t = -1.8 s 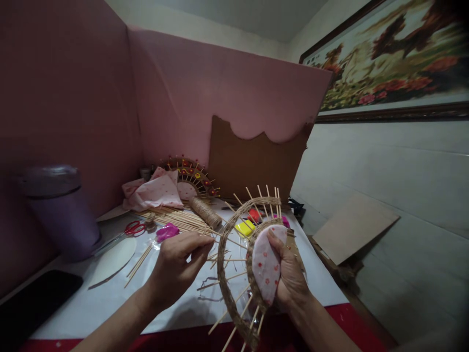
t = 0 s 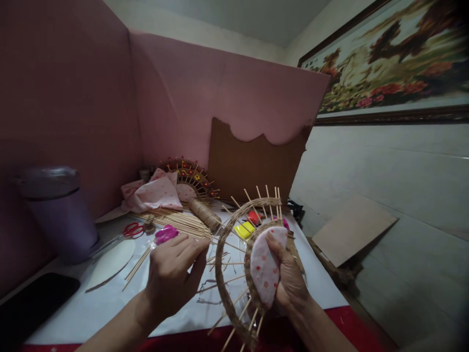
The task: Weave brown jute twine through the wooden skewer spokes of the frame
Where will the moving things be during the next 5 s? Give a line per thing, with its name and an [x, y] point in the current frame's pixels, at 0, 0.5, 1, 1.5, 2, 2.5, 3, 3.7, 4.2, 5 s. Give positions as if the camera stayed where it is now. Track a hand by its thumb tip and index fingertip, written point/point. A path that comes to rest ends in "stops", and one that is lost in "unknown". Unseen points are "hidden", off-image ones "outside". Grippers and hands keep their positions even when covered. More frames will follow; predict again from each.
semicircular jute and skewer frame with pink fabric center: [250, 265] [251, 265] [252, 266] [256, 263] [257, 259] [258, 254] [263, 252] [265, 255] [268, 255] [272, 249]
left hand: [204, 250]/[213, 248] [209, 253]/[217, 251] [209, 249]/[220, 246] [216, 255]/[226, 251] [207, 257]/[220, 255] [210, 259]/[221, 258] [221, 262]/[225, 257] [226, 270]/[237, 263] [229, 275]/[238, 266] [224, 286]/[237, 286]
right hand: [267, 237]/[267, 240] [269, 237]/[269, 239] [267, 237]/[266, 241] [273, 234]/[265, 238] [274, 233]/[271, 236] [278, 234]/[279, 236] [284, 231]/[282, 235] [287, 231]/[283, 232] [287, 231]/[283, 232] [293, 229]/[289, 231]

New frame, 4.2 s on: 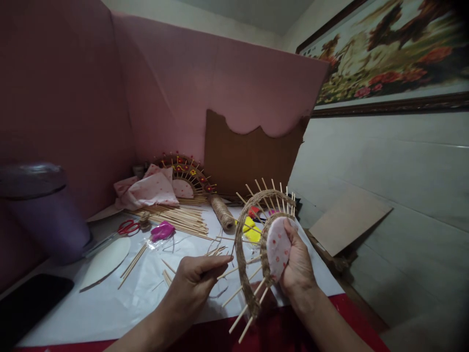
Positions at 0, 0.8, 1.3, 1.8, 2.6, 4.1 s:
semicircular jute and skewer frame with pink fabric center: [265, 248] [269, 242] [276, 235] [280, 230] [272, 235] [276, 230]
left hand: [225, 270]/[234, 261] [220, 282]/[234, 280] [234, 291]/[246, 266] [230, 289]/[247, 292] [227, 285]/[249, 283] [239, 303]/[260, 290]
right hand: [284, 224]/[280, 225] [290, 222]/[286, 224] [297, 220]/[292, 223] [303, 219]/[294, 219] [293, 219]/[286, 222] [303, 219]/[289, 220]

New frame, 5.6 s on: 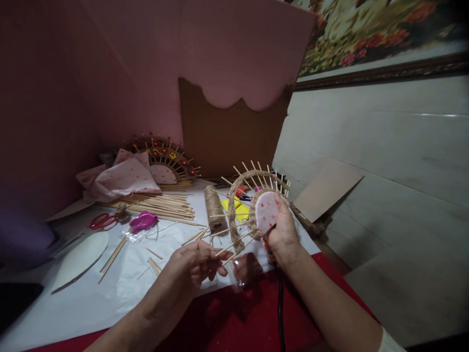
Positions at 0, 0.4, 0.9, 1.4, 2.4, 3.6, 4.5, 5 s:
semicircular jute and skewer frame with pink fabric center: [256, 209] [257, 208] [256, 208] [249, 212] [243, 218] [241, 219] [236, 227] [238, 231]
left hand: [212, 252]/[215, 262] [214, 257]/[213, 269] [215, 245]/[212, 256] [215, 246]/[212, 255] [211, 241]/[206, 259] [212, 251]/[211, 253] [196, 241]/[197, 244] [203, 243]/[206, 240]
right hand: [276, 195]/[267, 199] [279, 195]/[269, 199] [280, 194]/[269, 197] [270, 195]/[264, 198] [263, 197]/[259, 200] [259, 196]/[257, 200] [249, 201]/[248, 205] [252, 201]/[247, 203]

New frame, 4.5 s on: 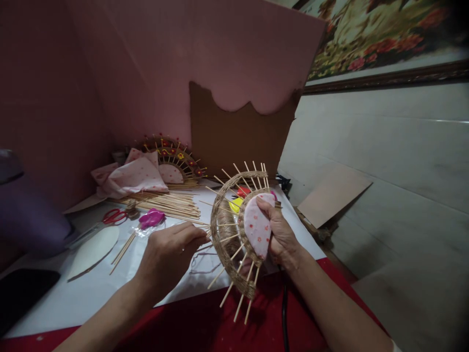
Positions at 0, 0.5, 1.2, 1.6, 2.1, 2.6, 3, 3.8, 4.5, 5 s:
semicircular jute and skewer frame with pink fabric center: [243, 227] [245, 231] [241, 229] [239, 233] [210, 198] [204, 195] [203, 194] [202, 194] [226, 224] [223, 227]
left hand: [204, 237]/[205, 241] [212, 239]/[214, 237] [216, 245]/[219, 240] [221, 232]/[226, 250] [188, 213]/[196, 214] [182, 210]/[190, 211] [181, 208]/[192, 212] [181, 209]/[194, 214] [204, 229]/[216, 236] [210, 237]/[215, 249]
right hand: [256, 201]/[255, 205] [259, 202]/[254, 204] [258, 203]/[253, 209] [254, 205]/[251, 210] [247, 228]/[227, 235] [231, 258]/[229, 248] [232, 258]/[226, 253] [244, 247]/[237, 250] [264, 216]/[262, 204] [249, 228]/[247, 216]

